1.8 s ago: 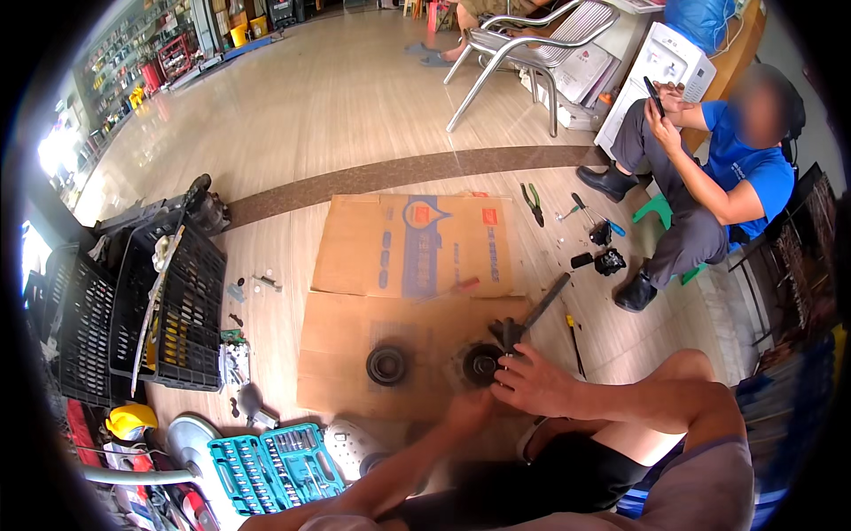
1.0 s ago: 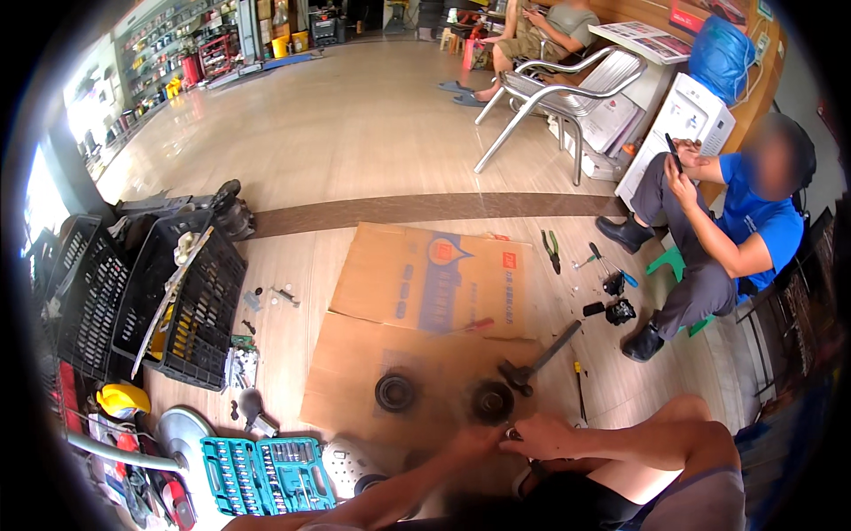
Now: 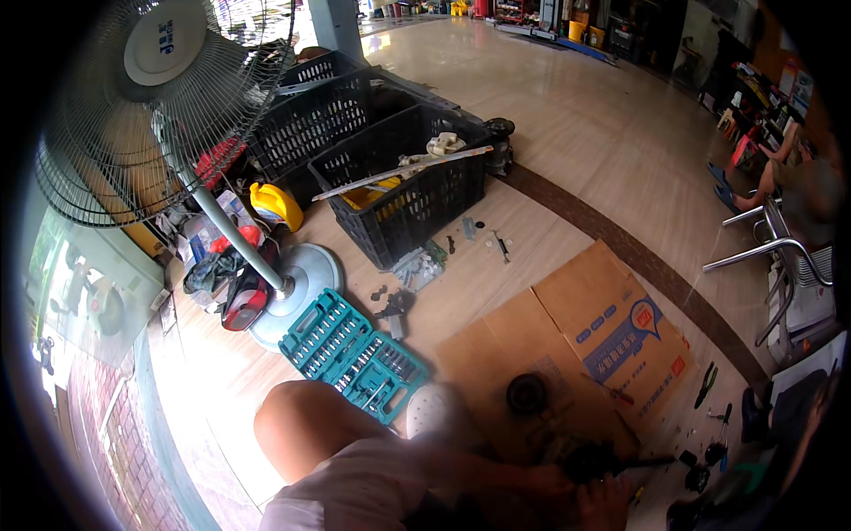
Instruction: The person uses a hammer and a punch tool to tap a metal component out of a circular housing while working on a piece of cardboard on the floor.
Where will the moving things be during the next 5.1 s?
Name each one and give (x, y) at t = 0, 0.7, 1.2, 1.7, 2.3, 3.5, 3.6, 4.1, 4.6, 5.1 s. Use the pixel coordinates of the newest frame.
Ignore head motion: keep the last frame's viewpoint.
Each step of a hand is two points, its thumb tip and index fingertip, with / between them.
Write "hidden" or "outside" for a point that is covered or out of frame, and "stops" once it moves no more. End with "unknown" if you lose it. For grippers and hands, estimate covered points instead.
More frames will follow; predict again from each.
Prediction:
ratchet wrench with dark grip: (572, 509) (573, 509) (586, 489) (595, 488) (568, 502) (601, 492) (602, 477) (600, 480) (562, 505) (595, 480)
left hand: (560, 495)/(561, 490) (554, 504)/(561, 495) (541, 495)/(546, 490) stops
right hand: (581, 497)/(590, 485) (556, 505)/(561, 510) (570, 504)/(575, 496) (564, 500)/(575, 495) (557, 507)/(565, 510) (567, 498)/(578, 491) (569, 495)/(581, 488) (577, 500)/(582, 493) (548, 506)/(566, 509) (572, 501)/(582, 491)

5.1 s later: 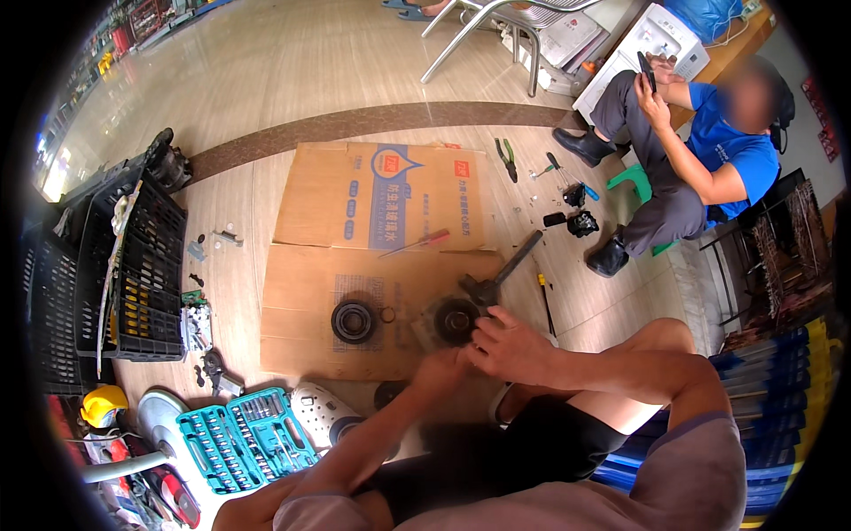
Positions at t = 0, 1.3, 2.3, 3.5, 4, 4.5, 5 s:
ratchet wrench with dark grip: (481, 327) (492, 385) (490, 324) (500, 347) (491, 335) (504, 376) (492, 325)
right hand: (486, 359)/(482, 345) (475, 367)/(494, 368) (492, 351)/(477, 340) (504, 356)/(501, 342) (498, 344)/(482, 334) (478, 367)/(497, 365) (493, 345)/(483, 332)

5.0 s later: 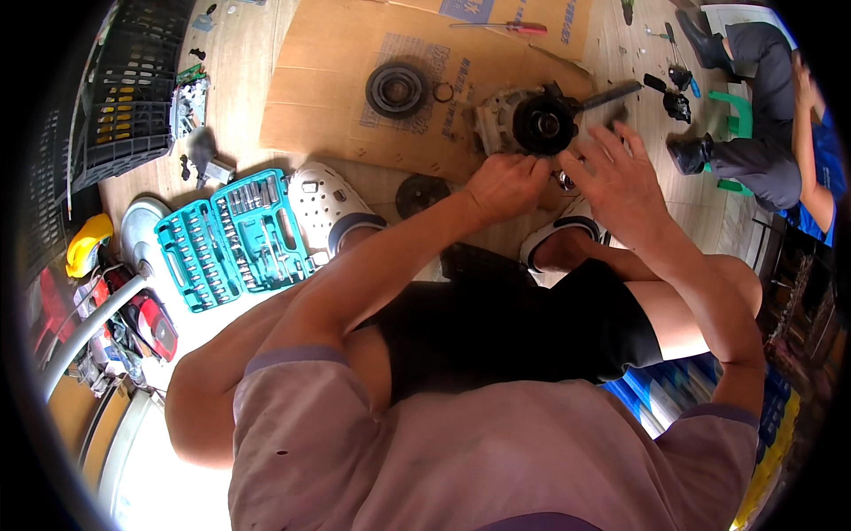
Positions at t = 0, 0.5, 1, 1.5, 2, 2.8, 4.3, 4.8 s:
ratchet wrench with dark grip: (589, 151) (579, 189) (591, 159) (596, 172) (596, 174) (596, 166) (611, 102) (612, 94)
left hand: (535, 182)/(544, 172) (532, 184)/(537, 174) (536, 182)/(539, 173) (532, 187)/(542, 172) (536, 184)/(539, 172) (524, 167)/(524, 156) (545, 91)/(552, 89) (561, 91)/(572, 90)
right hand: (580, 176)/(576, 154) (564, 195)/(587, 186) (580, 178)/(576, 157) (560, 193)/(573, 171) (555, 189)/(573, 173) (564, 177)/(571, 161) (590, 98)/(599, 89) (576, 98)/(601, 91)

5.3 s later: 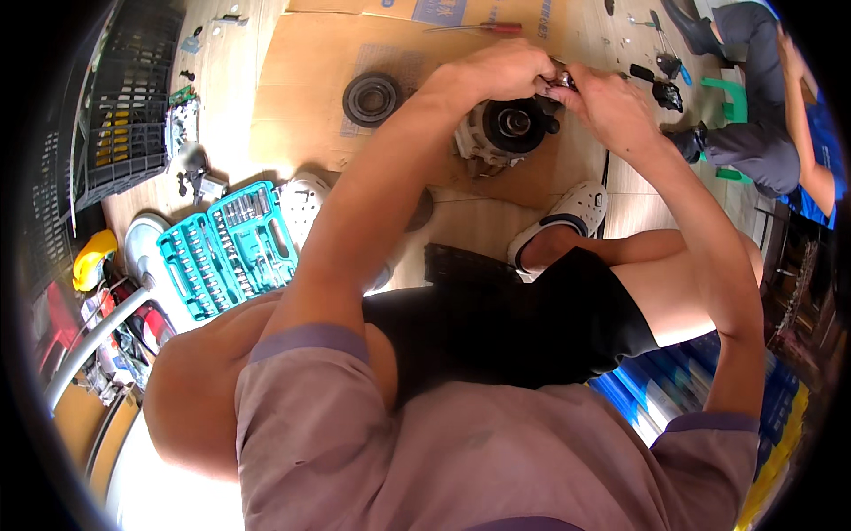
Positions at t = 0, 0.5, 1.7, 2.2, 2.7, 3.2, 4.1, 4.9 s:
ratchet wrench with dark grip: (590, 84) (590, 67) (610, 77) (612, 111) (610, 108) (615, 81) (607, 72) (595, 142)
left hand: (540, 84)/(545, 83) (545, 88)/(551, 84) (534, 83)/(537, 80) (557, 94)/(552, 94) (554, 90)/(550, 89) (547, 98)/(551, 98) (544, 99)/(539, 99) (542, 97)/(538, 99)
right hand: (555, 89)/(576, 80) (573, 93)/(578, 71) (580, 86)/(585, 71) (602, 108)/(613, 105) (599, 103)/(608, 98) (591, 107)/(589, 87) (580, 96)/(588, 80) (567, 97)/(586, 109)

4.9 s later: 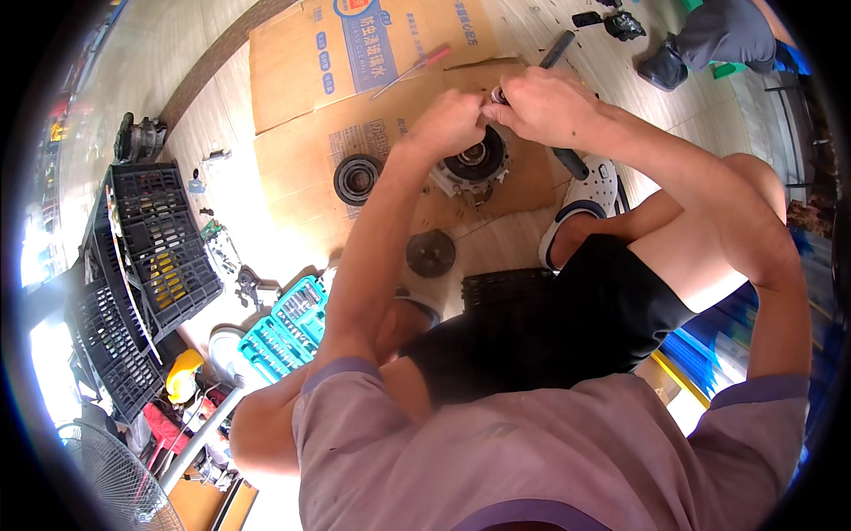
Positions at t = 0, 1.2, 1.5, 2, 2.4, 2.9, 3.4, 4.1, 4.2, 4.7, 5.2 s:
ratchet wrench with dark grip: (539, 131) (510, 64) (539, 130) (496, 59) (532, 108) (539, 133) (538, 118) (521, 70) (508, 62) (537, 133) (520, 67)
left hand: (479, 114)/(479, 116) (486, 114)/(490, 112) stops
right hand: (487, 109)/(515, 105) (515, 99)/(498, 88) (510, 121)/(525, 102) (500, 94)/(492, 80) (512, 109)/(518, 96) (490, 113)/(506, 88) (515, 109)/(518, 92) (506, 98)/(499, 80) (506, 96)/(493, 77) (492, 105)/(516, 98) (507, 96)/(505, 78)

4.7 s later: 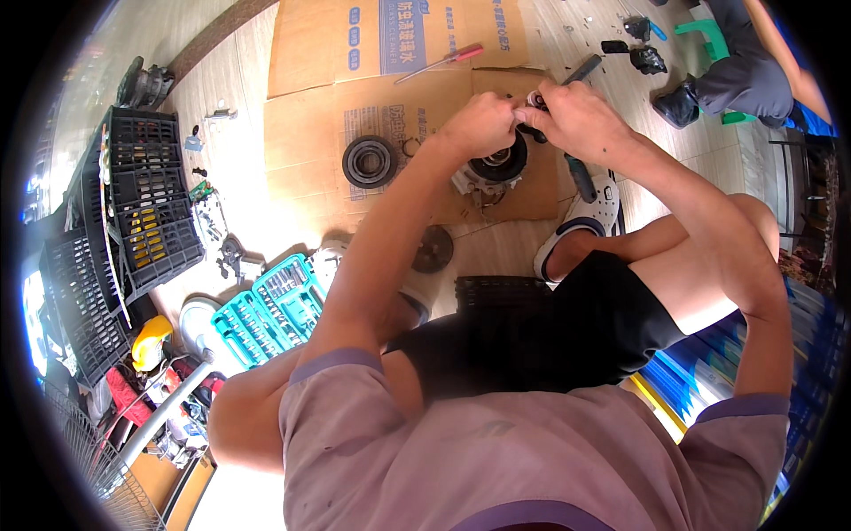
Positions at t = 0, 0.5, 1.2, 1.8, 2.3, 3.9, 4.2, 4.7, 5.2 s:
ratchet wrench with dark grip: (562, 146) (561, 81) (557, 84) (562, 88) (565, 90) (567, 115) (565, 82) (574, 131) (569, 151)
right hand: (526, 111)/(548, 109) (543, 105)/(543, 88) (546, 104)/(539, 86) (551, 110)/(543, 95) (538, 115)/(541, 94) (550, 125)/(552, 107) (546, 111)/(546, 92) (538, 118)/(551, 107) (532, 119)/(553, 116)

